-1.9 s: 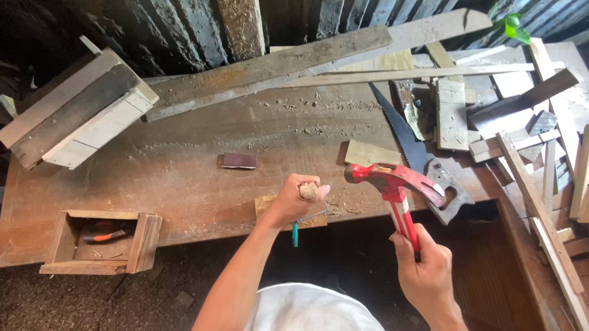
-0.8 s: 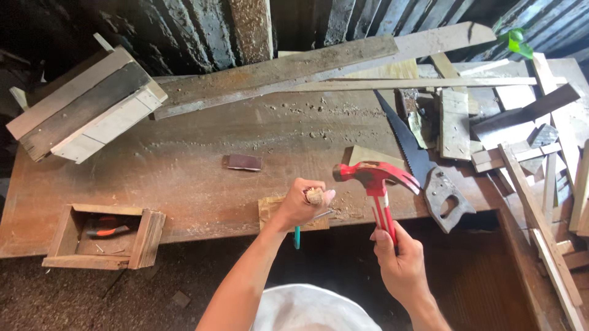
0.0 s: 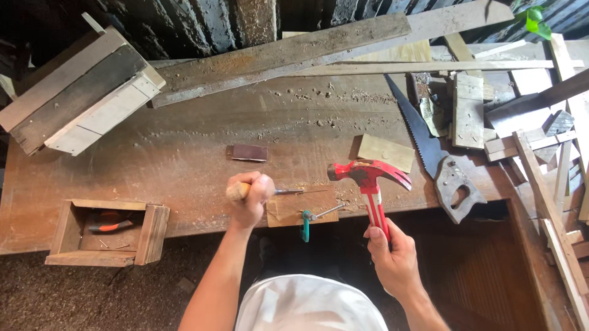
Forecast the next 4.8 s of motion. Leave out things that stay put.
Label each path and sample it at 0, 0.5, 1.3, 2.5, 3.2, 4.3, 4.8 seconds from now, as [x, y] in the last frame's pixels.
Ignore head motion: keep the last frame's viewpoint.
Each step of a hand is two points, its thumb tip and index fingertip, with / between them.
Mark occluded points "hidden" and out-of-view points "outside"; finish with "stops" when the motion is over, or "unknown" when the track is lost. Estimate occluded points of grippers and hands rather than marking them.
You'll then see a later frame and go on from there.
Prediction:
red claw hammer: [372, 199] [377, 201] [375, 207] [381, 208] [386, 211] [384, 208] [455, 210]
wooden-handled chisel: [258, 191] [279, 196] [280, 197] [310, 197] [307, 185] stops
left hand: [264, 180]/[258, 197] [297, 184]/[287, 202] [301, 185]/[285, 202] [328, 187]/[312, 199] [327, 173]/[307, 189] stops
right hand: [372, 229]/[368, 238] [376, 230]/[370, 239] [376, 235]/[371, 245] [382, 237]/[375, 246] [387, 240]/[379, 249] [385, 238]/[378, 246] [430, 236]/[422, 231]

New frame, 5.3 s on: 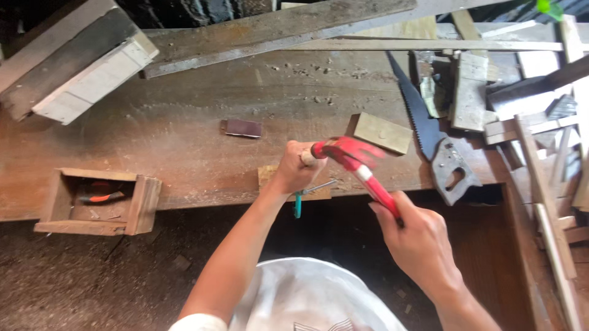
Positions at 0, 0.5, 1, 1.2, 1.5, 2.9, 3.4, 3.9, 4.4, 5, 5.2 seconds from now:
red claw hammer: [364, 175] [447, 211] [398, 176] [358, 176] [353, 183] [422, 181] [431, 180] [360, 178] [394, 189] [347, 185] [460, 200]
wooden-handled chisel: [306, 160] [310, 167] [307, 164] [304, 162] [305, 164] [273, 158] [310, 166] [306, 164] [308, 166] [302, 164] [308, 167]
left hand: [326, 158]/[321, 163] [330, 159]/[313, 169] [328, 160]/[311, 169] [327, 163]/[314, 169] [326, 166]/[318, 171] [288, 146]/[273, 160] [327, 159]/[311, 169] [325, 164]/[320, 169] [325, 162]/[311, 169] [325, 165]/[317, 168] [327, 159]/[312, 170]
right hand: [381, 214]/[390, 212] [402, 211]/[401, 215] [394, 209]/[399, 205] [383, 209]/[389, 210] [370, 209]/[376, 207] [403, 215]/[398, 217] [409, 211]/[404, 215] [373, 212]/[383, 213] [385, 208]/[384, 208] [361, 213]/[369, 211] [412, 214]/[415, 212]

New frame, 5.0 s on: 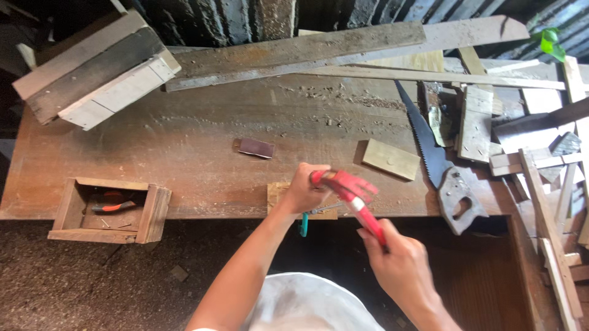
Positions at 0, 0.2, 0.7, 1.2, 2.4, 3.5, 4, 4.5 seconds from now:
red claw hammer: [357, 204] [469, 224] [361, 202] [405, 198] [379, 192] [461, 228] [353, 217] [364, 197]
right hand: [370, 232]/[378, 231] [423, 235]/[426, 234] [376, 232]/[390, 233] [402, 233]/[404, 235] [369, 259]/[363, 241] [448, 291]/[412, 282] [371, 270]/[380, 273] [365, 249]/[355, 262]

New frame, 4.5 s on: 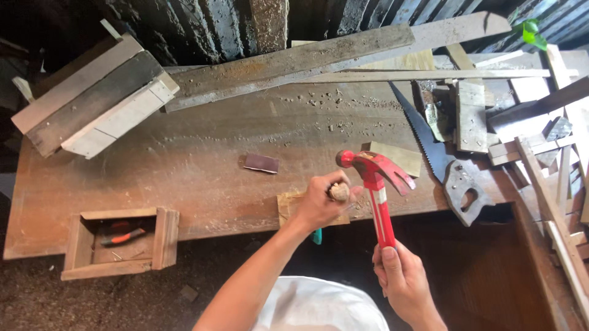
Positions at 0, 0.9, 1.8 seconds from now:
red claw hammer: [378, 198] [355, 137] [331, 140]
wooden-handled chisel: [335, 193] [257, 200] [256, 187]
left hand: [360, 192]/[346, 194] [198, 208]/[224, 193] [190, 182]/[220, 179]
right hand: [386, 250]/[376, 263] [384, 163]/[383, 184] [359, 162]/[362, 183]

